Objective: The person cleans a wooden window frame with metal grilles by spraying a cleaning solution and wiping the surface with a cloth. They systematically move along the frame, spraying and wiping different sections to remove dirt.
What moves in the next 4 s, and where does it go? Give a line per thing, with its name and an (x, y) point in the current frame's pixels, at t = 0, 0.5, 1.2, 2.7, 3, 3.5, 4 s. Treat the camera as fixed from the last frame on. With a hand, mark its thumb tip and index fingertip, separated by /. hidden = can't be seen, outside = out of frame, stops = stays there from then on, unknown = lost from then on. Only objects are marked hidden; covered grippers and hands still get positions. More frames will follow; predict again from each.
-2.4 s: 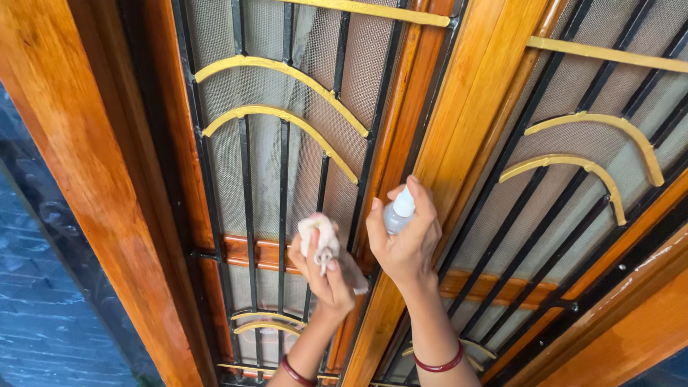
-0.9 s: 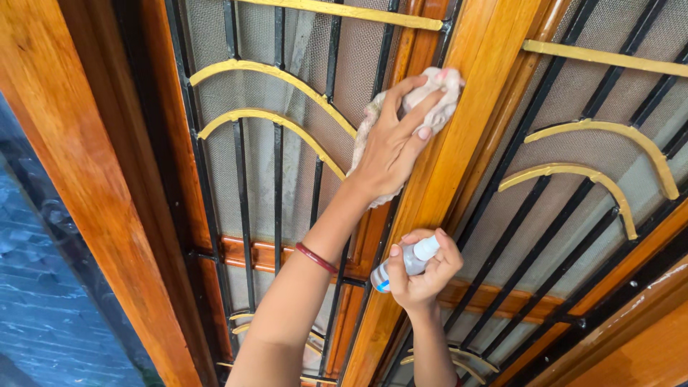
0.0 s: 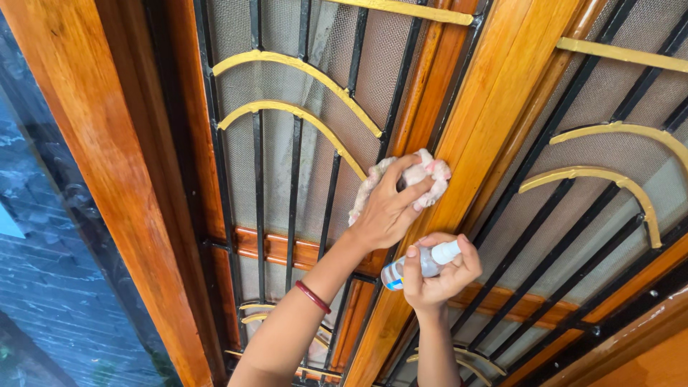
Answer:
pale pink cleaning cloth: (406, 185) (394, 213) (374, 247) (295, 312) (218, 317) (100, 325) (13, 253)
small clear spray bottle: (419, 266) (416, 270) (419, 280) (334, 293) (289, 281) (225, 230) (218, 247)
left hand: (421, 202)/(433, 180) (408, 232)/(418, 213) (386, 269)/(399, 252) (284, 310)/(291, 305) (184, 314)/(192, 295) (61, 349)/(67, 328) (29, 269)/(12, 250)
right hand: (414, 247)/(461, 235) (411, 252)/(457, 240) (415, 262)/(460, 248) (331, 272)/(347, 231) (269, 269)/(284, 234) (207, 210)/(221, 177) (202, 227)/(205, 202)

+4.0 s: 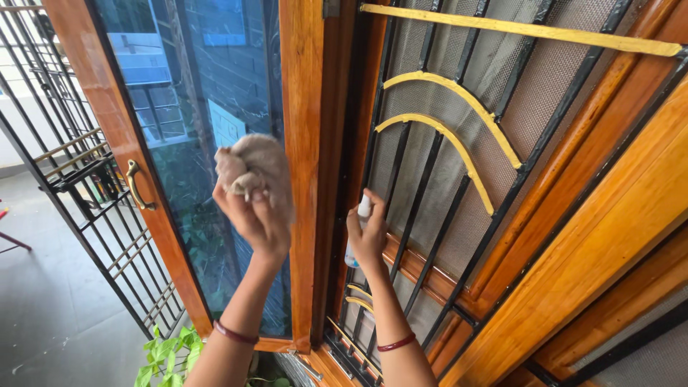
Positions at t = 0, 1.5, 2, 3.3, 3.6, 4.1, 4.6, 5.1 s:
pale pink cleaning cloth: (256, 174) (321, 139) (331, 152) (330, 206) (331, 214) (323, 226) (328, 255) (347, 250)
small clear spray bottle: (358, 232) (366, 268) (374, 275) (378, 282) (375, 286) (371, 291) (363, 301) (372, 301)
left hand: (258, 188)/(256, 172) (350, 136)/(347, 100) (343, 152)/(341, 130) (343, 209)/(340, 194) (343, 223)/(341, 205) (334, 232)/(337, 214) (322, 252)/(324, 239) (336, 223)/(337, 225)
right hand: (354, 211)/(365, 193) (359, 247)/(375, 228) (368, 255)/(382, 235) (371, 264)/(385, 245) (369, 269)/(383, 248) (364, 274)/(379, 254) (354, 286)/(368, 262) (365, 287)/(379, 265)

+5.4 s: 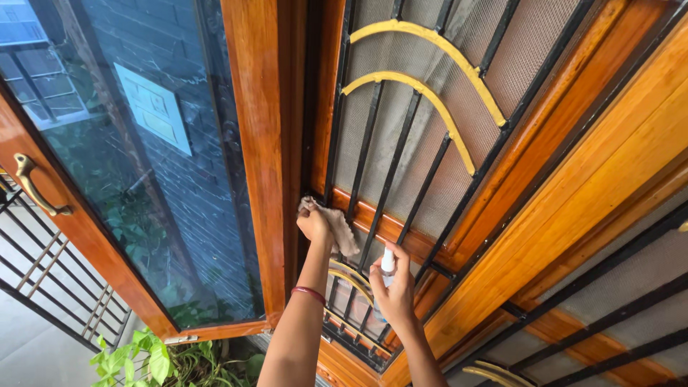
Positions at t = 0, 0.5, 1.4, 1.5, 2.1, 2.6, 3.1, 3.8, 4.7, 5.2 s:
pale pink cleaning cloth: (331, 225) (326, 218) (297, 255) (292, 256) (296, 260) (390, 252) (390, 268) (407, 265) (380, 285) (436, 268)
small clear spray bottle: (385, 279) (392, 285) (367, 271) (362, 262) (413, 294) (431, 317) (437, 319) (444, 320) (446, 318) (452, 327)
left hand: (312, 203)/(316, 205) (325, 217)/(320, 209) (298, 253)/(291, 245) (294, 255)/(286, 248) (294, 258)/(286, 250) (396, 262)/(397, 248) (407, 276)/(414, 266) (414, 279)/(415, 250) (415, 275)/(414, 249) (430, 286)/(437, 269)
right hand: (374, 268)/(386, 244) (378, 271)/(395, 250) (359, 260)/(370, 246) (354, 256)/(366, 240) (405, 281)/(424, 272) (418, 302)/(444, 299) (423, 305)/(445, 302) (429, 304)/(453, 300) (431, 303)/(455, 298) (437, 312)/(464, 308)

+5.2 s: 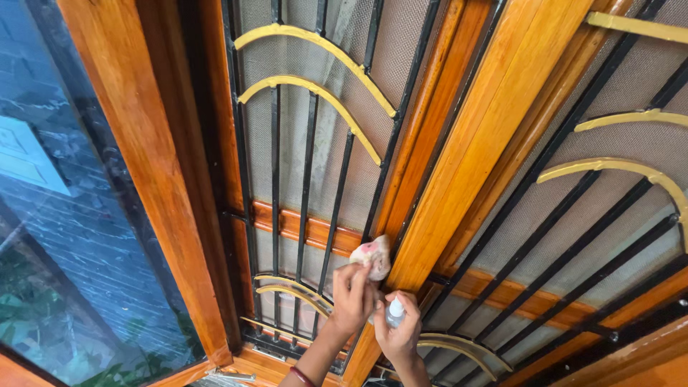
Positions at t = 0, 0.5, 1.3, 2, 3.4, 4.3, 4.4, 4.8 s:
pale pink cleaning cloth: (369, 261) (371, 259) (374, 268) (325, 247) (306, 306) (286, 239) (285, 244) (288, 250)
small clear spray bottle: (394, 314) (394, 313) (395, 315) (396, 318) (335, 254) (337, 261) stops
left hand: (367, 280)/(369, 263) (375, 282)/(382, 256) (374, 273)/(380, 262) (340, 235)/(324, 218) (318, 293)/(315, 282) (295, 253)/(296, 237) (293, 258)/(295, 239) (286, 263)/(278, 244)
right hand: (380, 303)/(401, 293) (378, 302)/(399, 295) (379, 305)/(399, 295) (379, 309)/(402, 297) (330, 253)/(335, 233) (332, 261)/(336, 242) stops

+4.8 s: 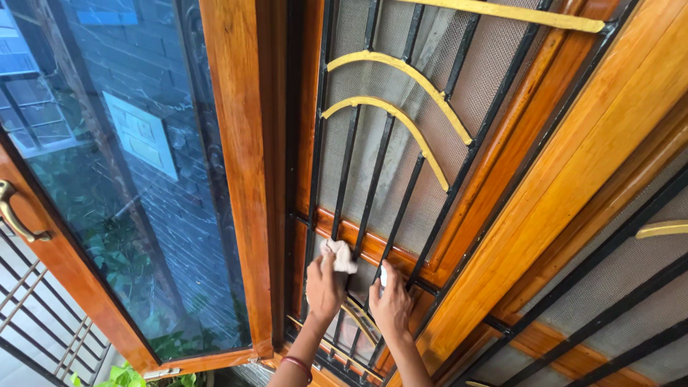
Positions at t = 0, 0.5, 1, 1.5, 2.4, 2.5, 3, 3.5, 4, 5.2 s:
pale pink cleaning cloth: (338, 258) (325, 246) (325, 247) (323, 276) (305, 246) (305, 248) (307, 266) (314, 283) (335, 258) (317, 296)
left hand: (333, 270)/(330, 250) (340, 236)/(331, 225) (346, 239)/(334, 230) (321, 276)/(311, 264) (317, 238)/(310, 230) (317, 241)/(310, 233) (315, 269)/(304, 266) (320, 269)/(311, 273) (342, 243)/(330, 233) (333, 276)/(327, 272)

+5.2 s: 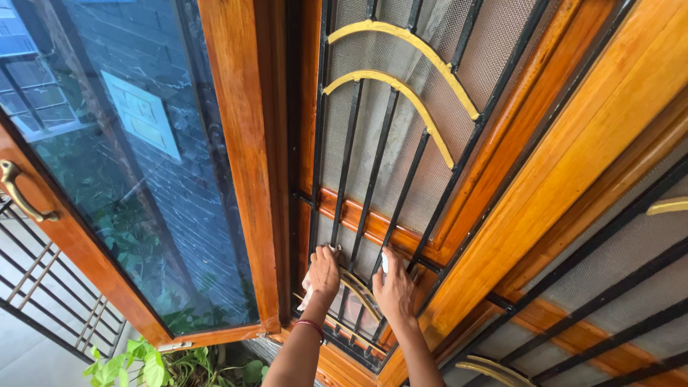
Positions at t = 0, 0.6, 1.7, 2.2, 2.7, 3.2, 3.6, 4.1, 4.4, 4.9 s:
pale pink cleaning cloth: (318, 274) (334, 270) (327, 275) (329, 282) (368, 252) (375, 218) (372, 231) (358, 259) (357, 267) (354, 278)
small clear spray bottle: (385, 267) (398, 294) (397, 288) (396, 285) (399, 293) (401, 292) (402, 292) (401, 291) (401, 292) (401, 308)
left hand: (335, 255)/(328, 251) (367, 260)/(354, 239) (357, 263)/(347, 251) (355, 271)/(348, 265) (396, 234)/(380, 213) (418, 186)/(407, 162) (416, 222)/(422, 205) (394, 259)/(402, 241) (386, 272)/(397, 253) (380, 282)/(394, 263)
right hand: (382, 267)/(388, 247) (390, 292)/(399, 274) (390, 288)/(401, 269) (392, 288)/(402, 267) (391, 290)/(405, 271) (397, 294)/(407, 273) (396, 295)/(407, 275) (392, 296)/(405, 275) (393, 294)/(404, 274) (393, 304)/(405, 289)

